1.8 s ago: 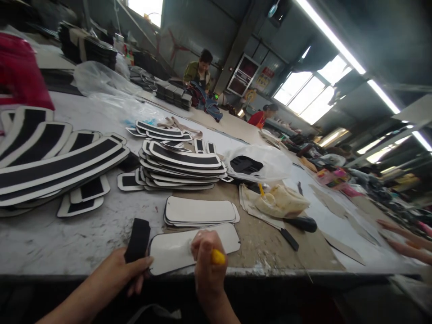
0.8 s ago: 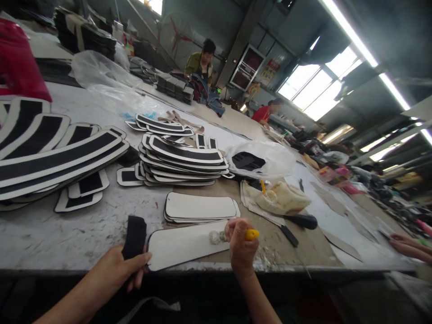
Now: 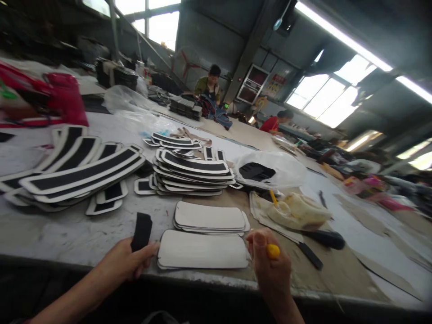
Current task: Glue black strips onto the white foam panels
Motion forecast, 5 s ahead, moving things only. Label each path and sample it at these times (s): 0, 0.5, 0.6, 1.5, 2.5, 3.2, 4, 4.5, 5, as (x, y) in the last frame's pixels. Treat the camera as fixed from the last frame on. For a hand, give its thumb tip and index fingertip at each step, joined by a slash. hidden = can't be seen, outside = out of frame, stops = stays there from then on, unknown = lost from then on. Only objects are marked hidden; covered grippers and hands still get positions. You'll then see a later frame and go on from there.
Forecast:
yellow-handled glue brush: (263, 248) (165, 276) (162, 280) (249, 279) (191, 242) (251, 252) (247, 248) (252, 244) (271, 252)
bunch of black strips: (141, 235) (136, 258) (132, 260) outside (154, 234) stops
single black strip: hidden hidden hidden (214, 310) (189, 253) (199, 248) (199, 247) (199, 248) (202, 246)
left hand: (162, 243)/(147, 266) (149, 269)/(149, 303) (144, 271)/(148, 299) outside (170, 238)/(155, 258) (171, 244)/(154, 266) (175, 243)/(158, 267) (171, 247)/(157, 270) (170, 246)/(156, 267)
right hand: (257, 235)/(249, 244) (136, 254)/(154, 260) (134, 257)/(149, 263) (236, 243)/(236, 255) (173, 243)/(174, 244) (236, 246)/(235, 245) (235, 244)/(232, 240) (229, 241)/(236, 238) (254, 231)/(253, 243)

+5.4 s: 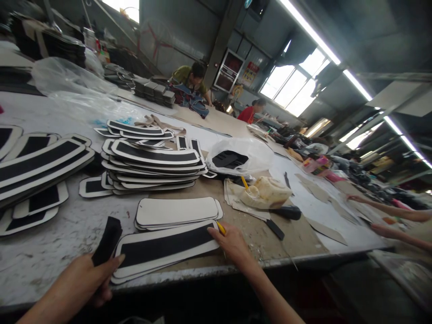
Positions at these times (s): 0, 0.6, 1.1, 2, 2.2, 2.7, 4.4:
yellow-handled glue brush: (228, 239) (232, 248) (230, 246) (221, 250) (219, 251) (214, 256) (219, 263)
bunch of black strips: (107, 244) (107, 244) (103, 245) (40, 260) (32, 257) (39, 258) (58, 253)
white foam panel: (167, 247) (167, 247) (166, 248) (147, 253) (144, 253) (141, 251) (150, 253)
single black strip: (167, 246) (165, 247) (166, 246) (147, 249) (144, 248) (141, 247) (150, 249)
left hand: (127, 253)/(106, 280) (129, 255)/(108, 280) (128, 256)/(108, 280) (85, 260)/(70, 284) (79, 259)/(86, 267) (82, 252)/(63, 313) (95, 260)/outside
right hand: (212, 227)/(216, 237) (214, 233)/(216, 234) (215, 230)/(218, 233) (206, 224)/(208, 232) (202, 225)/(209, 236) (197, 235)/(198, 237) (207, 233)/(205, 240)

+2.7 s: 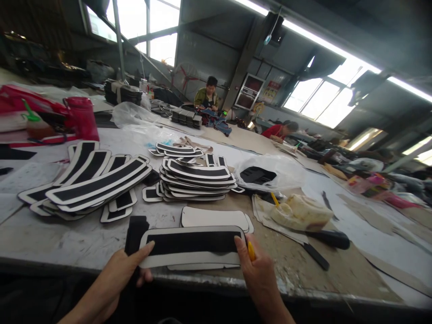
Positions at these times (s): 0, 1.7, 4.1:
yellow-handled glue brush: (254, 261) (258, 269) (259, 270)
bunch of black strips: (135, 237) (144, 236) (149, 236)
white foam panel: (193, 246) (198, 249) (205, 252)
single black strip: (193, 242) (199, 246) (206, 249)
left hand: (156, 239)/(148, 279) (163, 246)/(151, 292) (163, 238)/(154, 286)
right hand: (237, 240)/(236, 243) (245, 239)/(242, 247) (248, 244)/(241, 238)

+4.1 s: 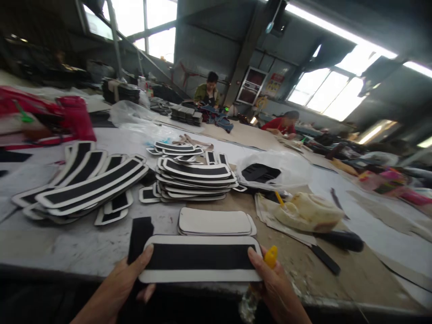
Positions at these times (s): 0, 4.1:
yellow-handled glue brush: (261, 279) (331, 227)
white foam panel: (201, 258) (190, 171)
single black strip: (201, 257) (190, 170)
right hand: (248, 250)/(240, 242) (329, 215)/(329, 221)

